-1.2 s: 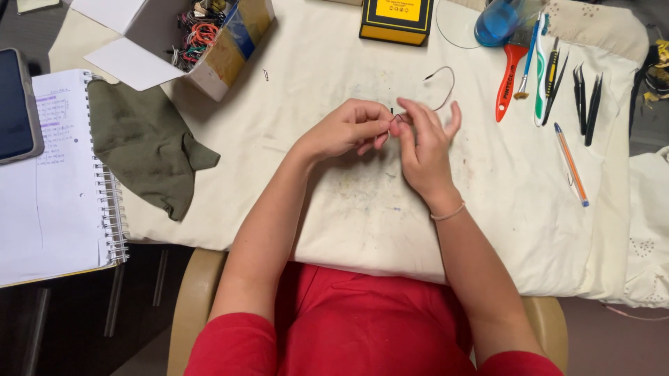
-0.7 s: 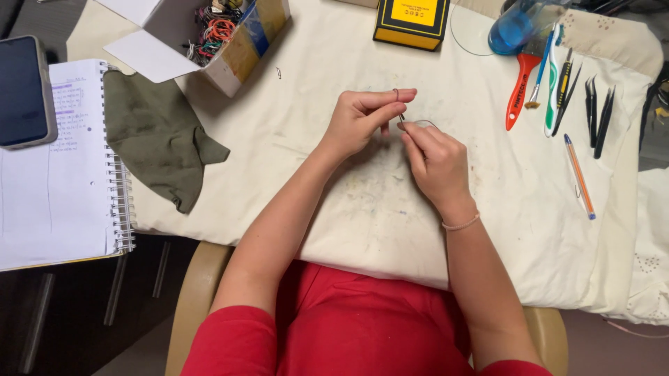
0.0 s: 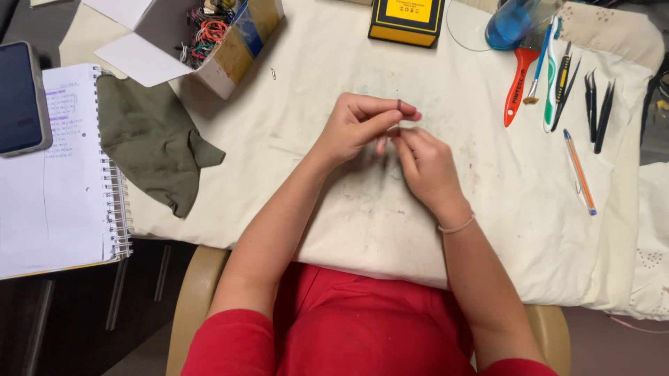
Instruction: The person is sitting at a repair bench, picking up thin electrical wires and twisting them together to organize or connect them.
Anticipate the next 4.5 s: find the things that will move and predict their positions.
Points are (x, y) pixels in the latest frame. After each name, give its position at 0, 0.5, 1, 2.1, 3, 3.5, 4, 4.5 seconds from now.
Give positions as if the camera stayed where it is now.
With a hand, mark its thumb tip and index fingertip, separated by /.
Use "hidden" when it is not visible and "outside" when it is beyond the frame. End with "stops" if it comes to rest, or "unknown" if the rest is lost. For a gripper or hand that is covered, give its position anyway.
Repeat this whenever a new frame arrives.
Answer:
thin purple jumper wire: (398, 117) (406, 130) (406, 134) (410, 135) (409, 118) (413, 129) (410, 121) (412, 119)
left hand: (400, 115)/(413, 107) (404, 143)/(419, 137) (402, 138)/(411, 151) (412, 138)/(414, 120) (404, 118)/(407, 110) (412, 123)/(414, 123) (407, 120)/(407, 116) (410, 114)/(414, 111)
right hand: (397, 137)/(392, 138) (415, 122)/(405, 122) (409, 129)/(408, 128) (416, 125)/(416, 127) (421, 119)/(419, 110) (421, 131)/(428, 108) (404, 132)/(408, 128) (437, 115)/(455, 108)

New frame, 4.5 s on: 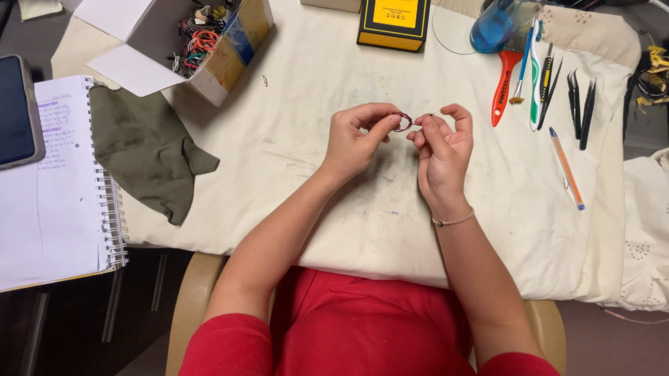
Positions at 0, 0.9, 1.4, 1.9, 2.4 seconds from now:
thin purple jumper wire: (403, 122) (413, 125) (411, 125) (402, 122) (373, 98)
left hand: (401, 117)/(405, 114) (399, 126)/(407, 119) (401, 130)/(408, 125) (391, 129)/(392, 131) (363, 99)/(363, 97)
right hand: (428, 118)/(445, 110) (422, 122)/(429, 113) (417, 127)/(433, 112) (408, 121)/(411, 118) (401, 126)/(411, 102)

